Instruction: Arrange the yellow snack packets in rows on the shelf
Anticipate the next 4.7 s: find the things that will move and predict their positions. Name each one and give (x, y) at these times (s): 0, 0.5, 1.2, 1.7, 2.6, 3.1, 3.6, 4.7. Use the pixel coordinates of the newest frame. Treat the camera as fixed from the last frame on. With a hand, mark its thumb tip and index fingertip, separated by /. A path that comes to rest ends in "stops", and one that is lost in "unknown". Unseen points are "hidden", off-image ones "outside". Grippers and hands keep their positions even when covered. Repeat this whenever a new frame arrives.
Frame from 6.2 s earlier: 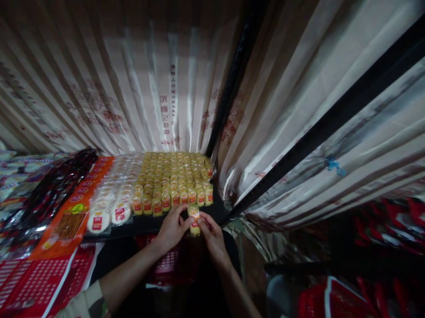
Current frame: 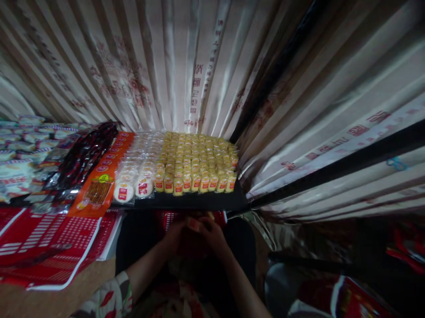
yellow snack packet with red label: (205, 218) (210, 220) (229, 203) (250, 160) hidden hidden hidden (236, 165)
left hand: (192, 223)/(194, 221) (209, 232)/(208, 224) (235, 198)/(235, 192) (254, 158)/(254, 153) (242, 162)/(242, 163) (239, 163)/(239, 165) (238, 163)/(237, 164) (190, 237)/(195, 238)
right hand: (199, 225)/(198, 221) (217, 221)/(217, 211) (237, 201)/(234, 189) (252, 175)/(253, 166) (248, 173)/(240, 168) (246, 172)/(236, 167) (246, 171)/(235, 170) (199, 212)/(197, 212)

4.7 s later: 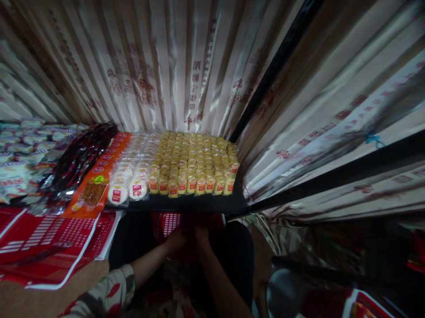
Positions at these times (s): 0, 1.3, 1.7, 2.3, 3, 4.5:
yellow snack packet with red label: hidden hidden hidden hidden (192, 226) (254, 166)

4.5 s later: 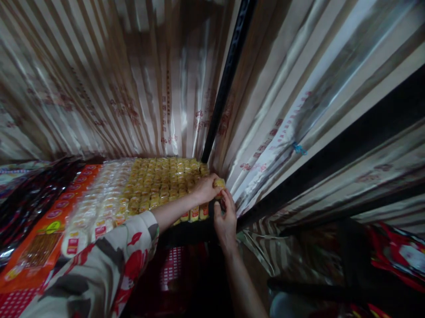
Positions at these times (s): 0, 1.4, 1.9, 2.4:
left hand: (219, 188)/(220, 183) (209, 189)/(212, 188) (210, 188)/(213, 188) (212, 190)/(216, 191)

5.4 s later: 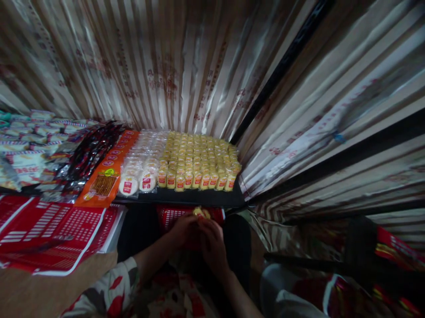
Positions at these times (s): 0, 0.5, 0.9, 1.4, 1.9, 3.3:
yellow snack packet with red label: (201, 214) (210, 213) (219, 209) (233, 197) (254, 170) hidden
right hand: (204, 234)/(200, 227) (222, 215)/(221, 210) (226, 210)/(223, 198) (244, 191)/(246, 185) (255, 186)/(256, 176) (237, 190)/(237, 179)

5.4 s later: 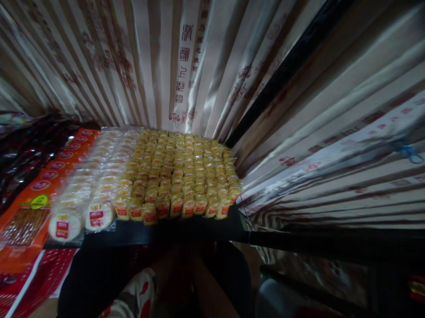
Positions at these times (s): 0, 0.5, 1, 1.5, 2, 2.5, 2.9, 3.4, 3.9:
yellow snack packet with red label: hidden hidden hidden (177, 268) (186, 270) (207, 260) (243, 233) (252, 208) (247, 204)

